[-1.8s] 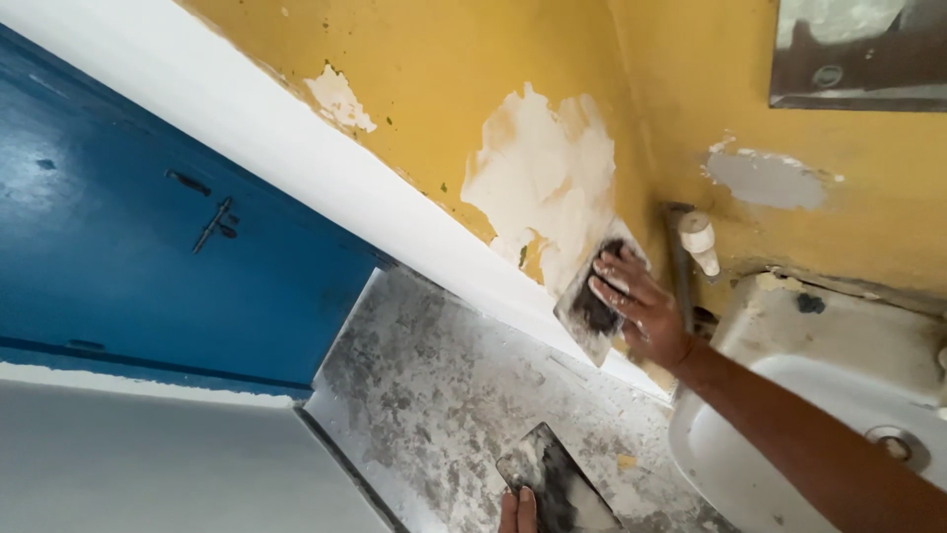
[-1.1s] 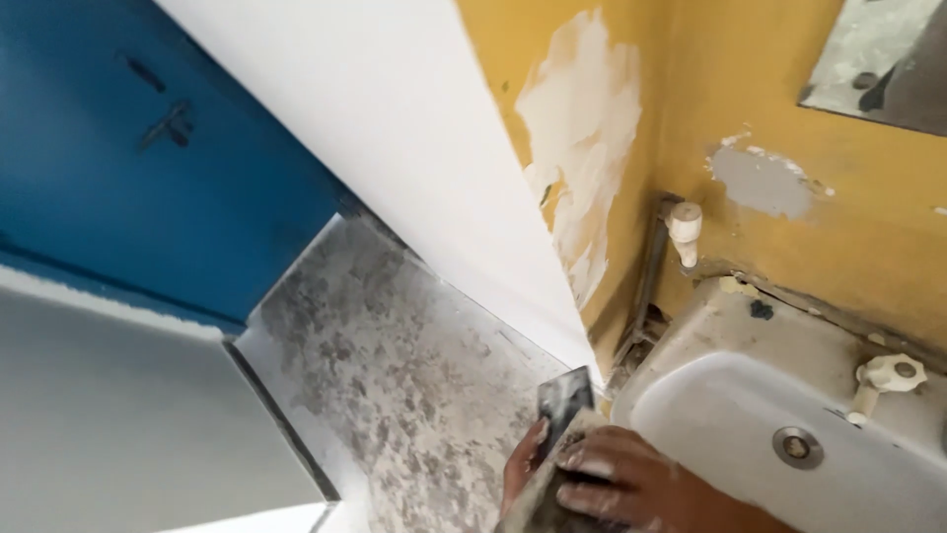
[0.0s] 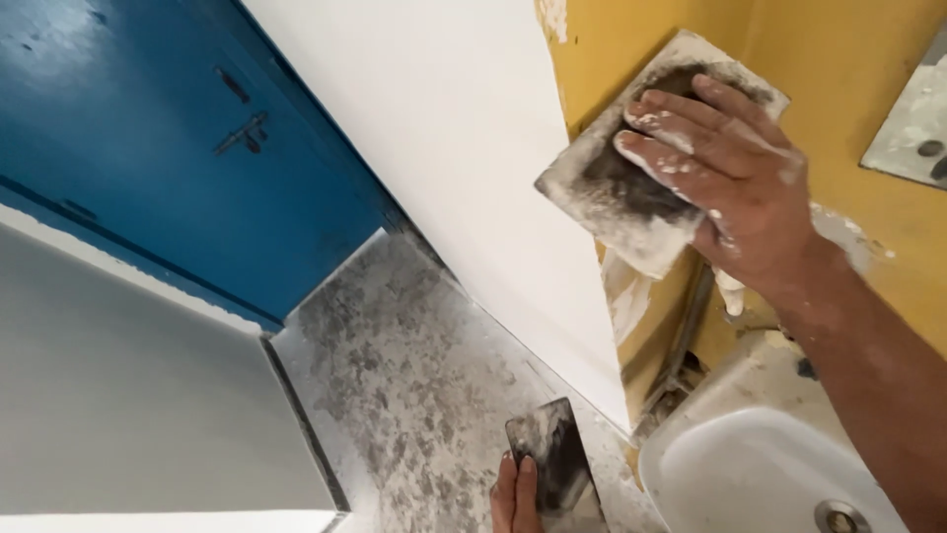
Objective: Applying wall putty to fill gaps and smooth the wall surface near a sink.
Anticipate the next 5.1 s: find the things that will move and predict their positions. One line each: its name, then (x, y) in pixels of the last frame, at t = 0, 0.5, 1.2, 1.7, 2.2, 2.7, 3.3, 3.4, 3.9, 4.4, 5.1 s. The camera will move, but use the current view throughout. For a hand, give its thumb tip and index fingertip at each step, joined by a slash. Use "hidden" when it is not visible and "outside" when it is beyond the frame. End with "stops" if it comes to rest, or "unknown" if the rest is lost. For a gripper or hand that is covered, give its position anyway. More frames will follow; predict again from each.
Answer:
wide metal putty blade: (658, 155) (637, 248) (699, 244) (656, 208) (639, 312) (644, 362) (648, 434) (695, 431) (689, 451) (733, 362) (737, 295)
metal putty blade with putty lump: (555, 466) (546, 466) (530, 467) (535, 464) (535, 465) (529, 457) (545, 477) (549, 468) (613, 454) (592, 485) (589, 495)
left hand: (535, 483)/(526, 463) (527, 482)/(520, 464) (511, 485)/(504, 470) (513, 482)/(507, 464) (512, 483)/(505, 464) (497, 459)/(490, 451) (524, 446)/(540, 435) (512, 439)/(527, 428) (607, 476)/(613, 471) (573, 472)/(563, 450) (572, 494)/(562, 467)
right hand: (648, 166)/(628, 146) (658, 271)/(619, 235) (650, 266)/(672, 231) (654, 225)/(629, 200) (650, 333)/(625, 305) (651, 371)/(632, 352) (688, 455)/(682, 428) (706, 439)/(706, 433) (708, 431)/(695, 431) (751, 359)/(744, 360) (730, 297)/(737, 302)

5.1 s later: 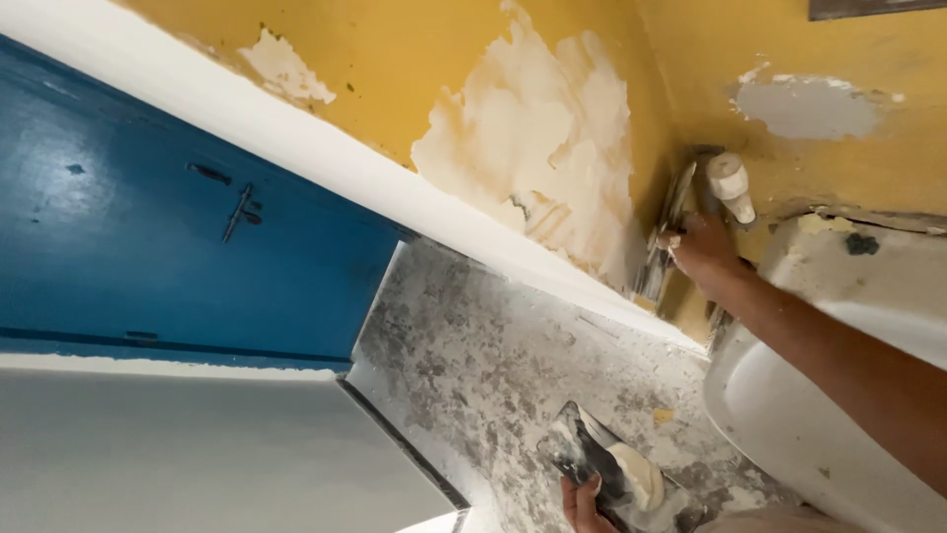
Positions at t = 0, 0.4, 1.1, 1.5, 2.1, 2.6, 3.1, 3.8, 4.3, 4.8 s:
wide metal putty blade: (666, 234) (660, 232) (653, 206) (650, 170) (664, 236) (638, 296) (651, 289) (632, 276) (637, 256) (643, 271)
metal putty blade with putty lump: (610, 471) (611, 474) (600, 495) (603, 479) (583, 505) (586, 492) (583, 499) (596, 497) (588, 485) (584, 486)
left hand: (593, 478)/(578, 454) (584, 480)/(567, 466) (578, 506)/(565, 485) (573, 478)/(561, 464) (562, 512)/(553, 496) (562, 502)/(558, 488) (563, 510)/(550, 491) (570, 506)/(562, 492) (562, 495)/(547, 474) (564, 498)/(550, 476)
right hand: (659, 239)/(669, 240) (655, 236)/(666, 234) (641, 202)/(654, 194) (646, 189)/(655, 199) (679, 258)/(676, 256) (657, 310)/(653, 283) (671, 332)/(654, 302) (631, 299)/(636, 295) (625, 278)/(623, 277) (639, 283)/(643, 291)

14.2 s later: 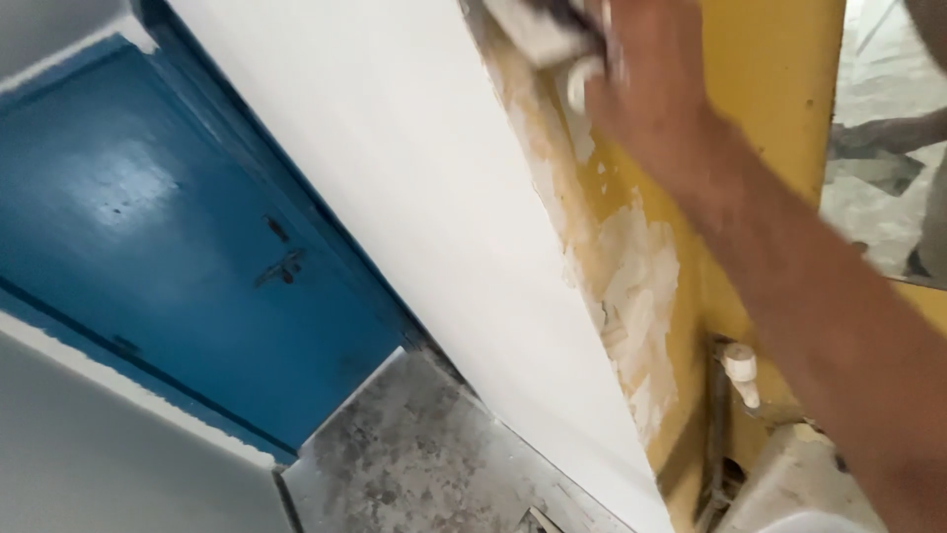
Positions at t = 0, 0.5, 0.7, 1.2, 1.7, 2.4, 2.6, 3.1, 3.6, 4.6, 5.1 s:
wide metal putty blade: (540, 30) (608, 282) (657, 380) (706, 520) outside hidden hidden hidden hidden hidden outside
right hand: (596, 66)/(581, 17) (634, 312)/(608, 260) (687, 411)/(653, 400) outside/(690, 505) (680, 532)/(676, 511) (678, 508)/(704, 471) (682, 493)/(719, 452) (680, 493)/(694, 450) (682, 503)/(673, 448) (708, 526)/(688, 453) outside/(740, 502)

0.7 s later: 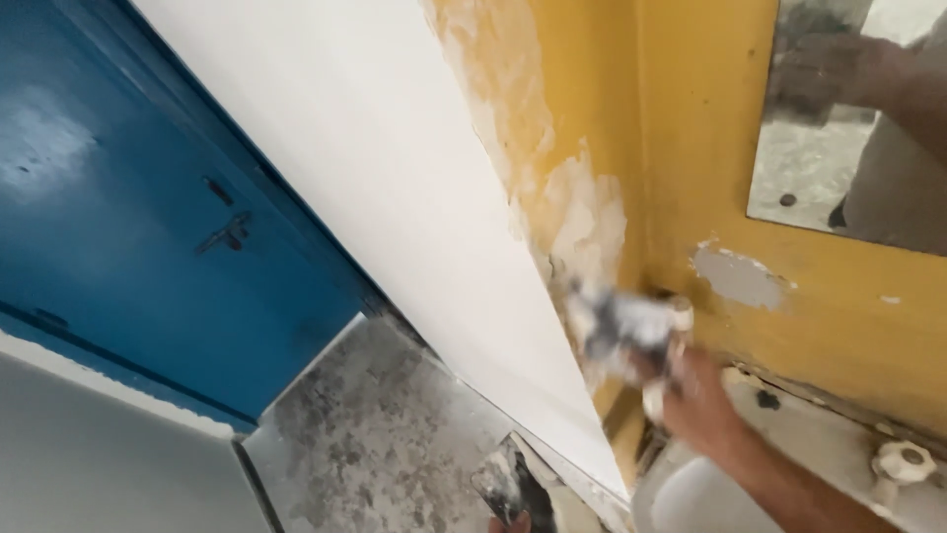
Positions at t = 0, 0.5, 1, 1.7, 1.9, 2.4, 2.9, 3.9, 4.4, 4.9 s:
wide metal putty blade: (624, 329) (664, 456) (656, 496) hidden hidden hidden hidden hidden (664, 506) (690, 489)
metal putty blade with putty lump: (530, 489) (541, 511) (594, 529) outside outside outside outside outside outside (604, 499)
left hand: (518, 525)/(521, 507) (504, 520)/(513, 499) (553, 489)/(586, 487) (572, 493)/(591, 501) (590, 498)/(598, 519) (591, 506)/(590, 532) (588, 506)/(597, 524) (597, 511)/outside (581, 493)/(596, 499) (565, 463)/(593, 462)
right hand: (652, 356)/(620, 347) (704, 504)/(651, 444) (641, 466)/(637, 450) (640, 446)/(664, 412) (644, 431)/(679, 392) (642, 432)/(657, 391) (644, 440)/(637, 391) (666, 462)/(650, 396) (666, 480)/(694, 439) (708, 478)/(707, 471)

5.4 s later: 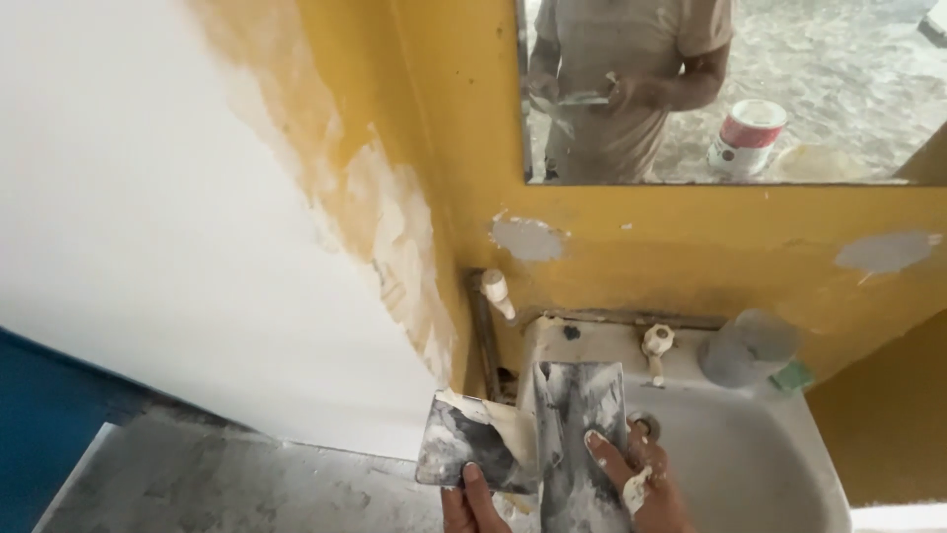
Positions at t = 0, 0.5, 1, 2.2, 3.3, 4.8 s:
wide metal putty blade: (582, 444) (603, 383) (628, 344) (609, 290) (545, 222) (551, 296)
metal putty blade with putty lump: (478, 444) (541, 422) (525, 490) (486, 524) outside outside
left hand: (468, 466)/(458, 444) (545, 468)/(537, 453) (480, 472)/(492, 458) (435, 499)/(454, 481) outside outside
right hand: (599, 455)/(603, 432) (621, 371)/(616, 364) (632, 340)/(623, 335) (614, 304)/(618, 304) (550, 240)/(567, 228) (546, 294)/(549, 294)

